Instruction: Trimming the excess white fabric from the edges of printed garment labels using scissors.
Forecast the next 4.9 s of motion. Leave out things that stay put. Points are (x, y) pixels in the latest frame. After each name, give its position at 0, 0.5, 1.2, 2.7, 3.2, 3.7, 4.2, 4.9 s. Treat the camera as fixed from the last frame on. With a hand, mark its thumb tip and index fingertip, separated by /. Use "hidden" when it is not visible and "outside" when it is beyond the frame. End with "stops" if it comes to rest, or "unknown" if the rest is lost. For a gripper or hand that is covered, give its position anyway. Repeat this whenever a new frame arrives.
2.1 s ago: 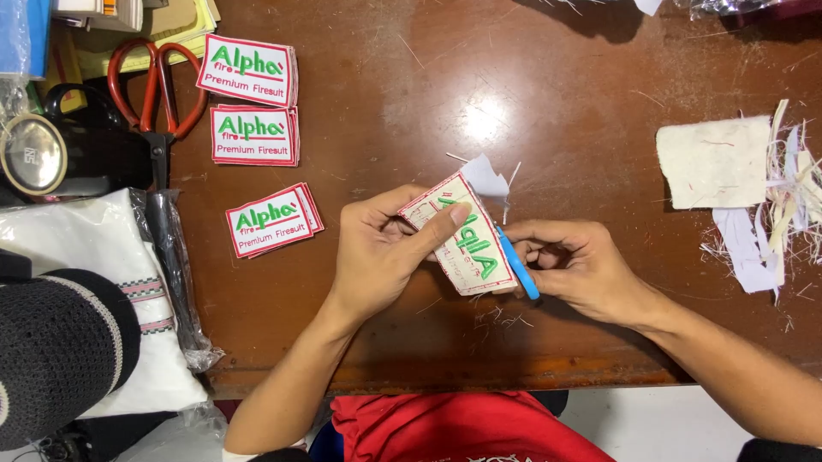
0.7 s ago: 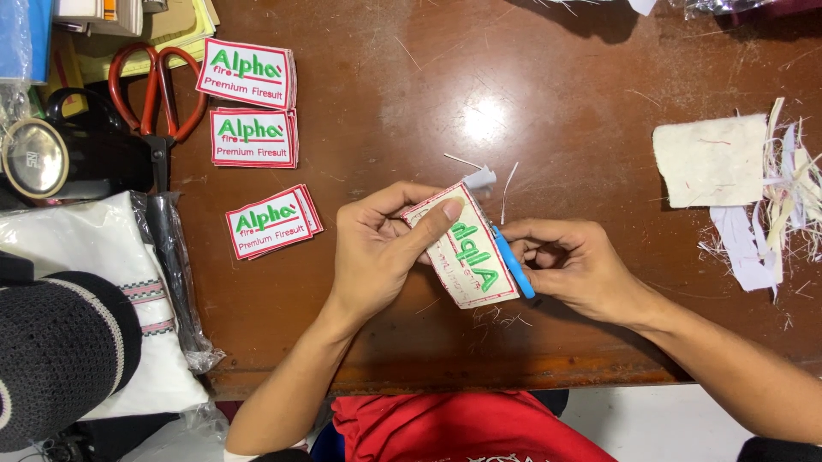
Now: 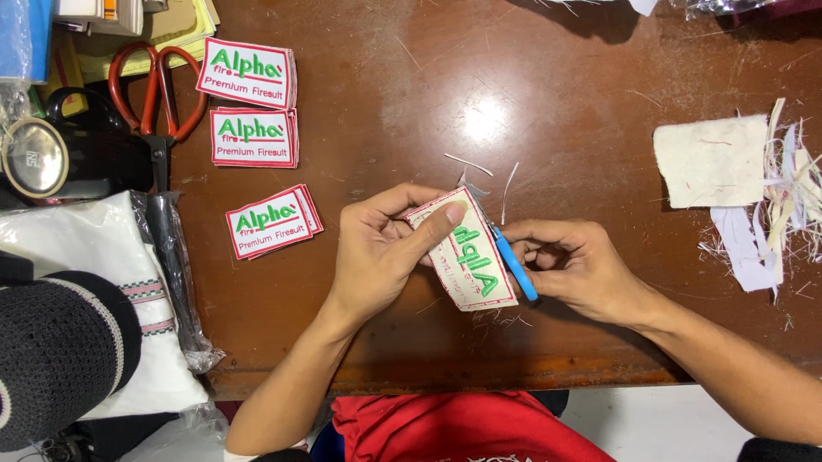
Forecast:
Alpha garment label with red border: (464, 249) (456, 238) (481, 220) (480, 244) (441, 233) (452, 246) (407, 221) (408, 224)
small blue-handled scissors: (501, 241) (514, 217) (565, 174) (582, 196) (572, 180) (529, 217) (502, 248) (500, 249)
left hand: (464, 210)/(463, 199) (454, 204)/(450, 191) (479, 239)/(488, 230) (455, 183)/(500, 207) (472, 228)/(461, 206) (485, 248)/(476, 263) (441, 222)/(433, 222) (440, 228)/(435, 224)
right hand: (501, 278)/(492, 241) (504, 262)/(499, 224) (529, 209)/(546, 166) (536, 247)/(555, 195) (530, 233)/(543, 199) (505, 266)/(510, 229) (501, 306)/(489, 265) (500, 312)/(485, 265)

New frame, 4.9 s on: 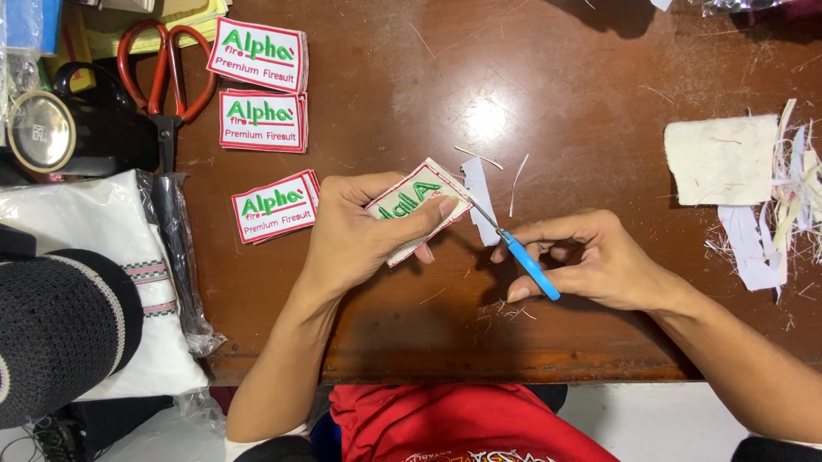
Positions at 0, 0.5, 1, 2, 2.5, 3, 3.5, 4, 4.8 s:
left hand: (450, 213)/(446, 210) (454, 211)/(449, 207) (454, 216)/(449, 210) (456, 213)/(449, 210) (456, 217)/(450, 216) (457, 221)/(451, 221) (458, 220)/(451, 224) (459, 223)/(452, 226) (464, 228)/(456, 228)

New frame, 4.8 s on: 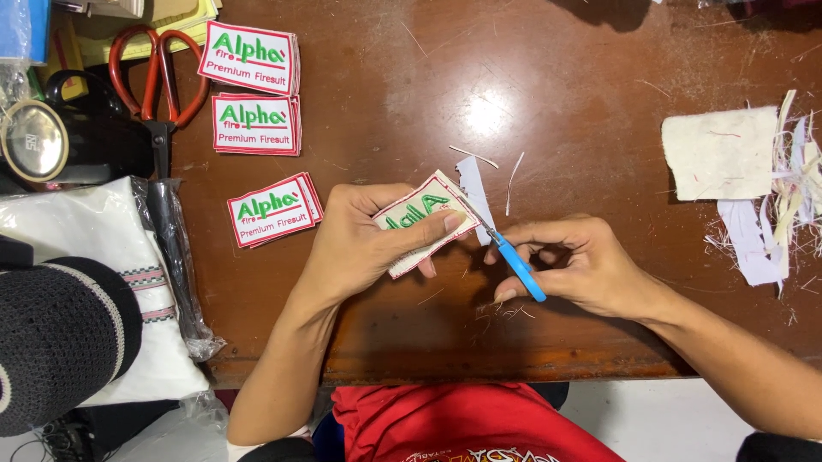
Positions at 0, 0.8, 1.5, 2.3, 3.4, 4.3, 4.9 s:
Alpha garment label with red border: (424, 221) (427, 224) (430, 228) (431, 235) (433, 241) (437, 247) (438, 250)
left hand: (458, 229)/(450, 229) (462, 232)/(455, 228) (455, 216)/(453, 205) (459, 221)/(455, 213) stops

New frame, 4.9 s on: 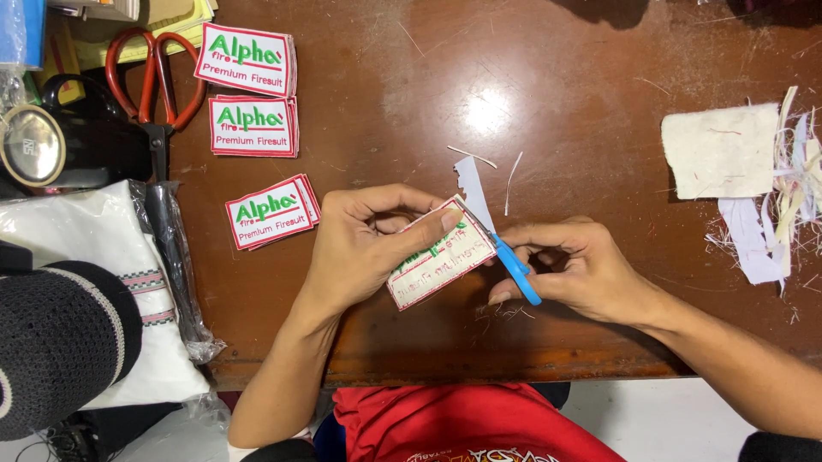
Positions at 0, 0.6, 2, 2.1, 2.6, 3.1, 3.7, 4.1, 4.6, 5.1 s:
Alpha garment label with red border: (435, 252) (437, 255) (471, 211) (485, 205) (483, 234) (447, 238) (401, 216) stops
small blue-handled scissors: (501, 245) (501, 246) (554, 179) (558, 176) (566, 173) (526, 208) (501, 231) (500, 229) (502, 229) (520, 213)
left hand: (452, 226)/(447, 215) (455, 229)/(452, 216) (463, 218)/(463, 204) (471, 234)/(484, 226) (548, 282)/(519, 217) (481, 246)/(475, 244) (440, 207)/(445, 213) (439, 206)/(447, 210) (436, 202)/(445, 210) (435, 200)/(443, 208)
right hand: (489, 299)/(480, 255) (487, 298)/(480, 256) (517, 222)/(523, 194) (519, 220)/(523, 192) (532, 224)/(535, 194) (512, 266)/(510, 226) (505, 287)/(500, 236) (498, 281)/(494, 235) (499, 285)/(495, 236) (506, 257)/(511, 221)

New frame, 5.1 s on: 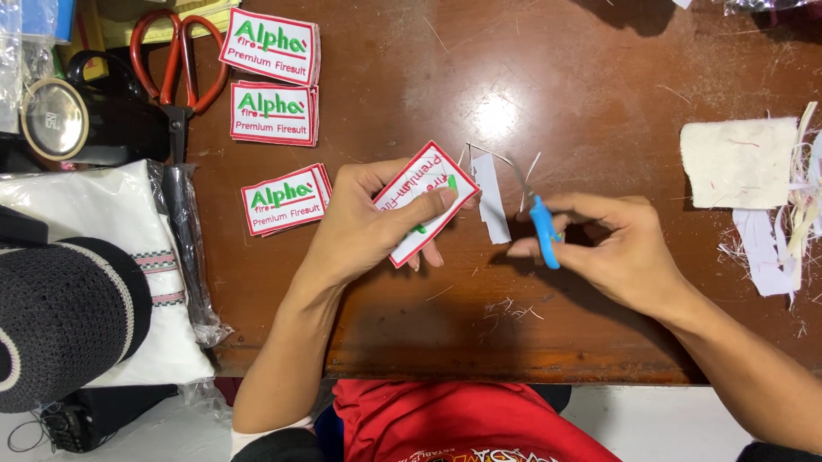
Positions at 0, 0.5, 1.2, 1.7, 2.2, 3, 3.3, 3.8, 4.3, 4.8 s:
Alpha garment label with red border: (425, 203) (494, 232) (510, 207) (519, 193) (511, 193) (527, 198) (529, 197) (526, 198) stops
small blue-handled scissors: (537, 212) (563, 184) (599, 163) (616, 155) (622, 148) (622, 154) (626, 152) (623, 155) (620, 158) (618, 160)
left hand: (457, 193)/(463, 201) (519, 229)/(514, 210) (468, 190)/(470, 184) (472, 202)/(471, 189) (468, 203)/(465, 188) (463, 183)/(469, 187) (482, 198)/(478, 186) (473, 187)/(475, 187) (468, 191)/(471, 192) (473, 189)/(472, 194)
right hand: (521, 254)/(528, 220) (530, 232)/(542, 201) (552, 210)/(576, 180) (562, 200)/(588, 172) (566, 192)/(589, 166) (565, 194)/(595, 167) (568, 192)/(598, 168) (565, 195)/(595, 170) stops

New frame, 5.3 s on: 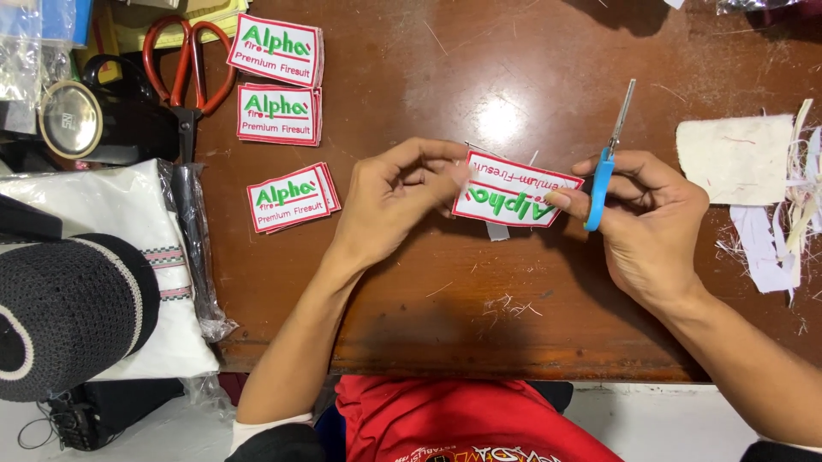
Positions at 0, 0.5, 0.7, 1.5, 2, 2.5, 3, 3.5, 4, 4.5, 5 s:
Alpha garment label with red border: (514, 190) (515, 191) (514, 190) (512, 242) (449, 214) (445, 222) (447, 220) (447, 219) (449, 219) (451, 223) (453, 225)
small blue-handled scissors: (608, 157) (607, 156) (607, 156) (553, 189) (530, 229) (520, 232) stops
left hand: (456, 167)/(466, 166) (464, 172)/(465, 165) (446, 162)/(452, 157) (483, 228)/(484, 224) (469, 207)/(468, 177) (466, 198)/(465, 196) (467, 198)/(466, 196) (467, 194)/(464, 195) (474, 196)/(471, 198) (478, 202)/(473, 204) (482, 205)/(474, 208)
right hand: (556, 196)/(585, 172) (556, 196)/(586, 174) (557, 196)/(586, 174) (530, 238)/(529, 213) (519, 288)/(514, 245) (511, 294)/(506, 245) (508, 287)/(503, 240) stops

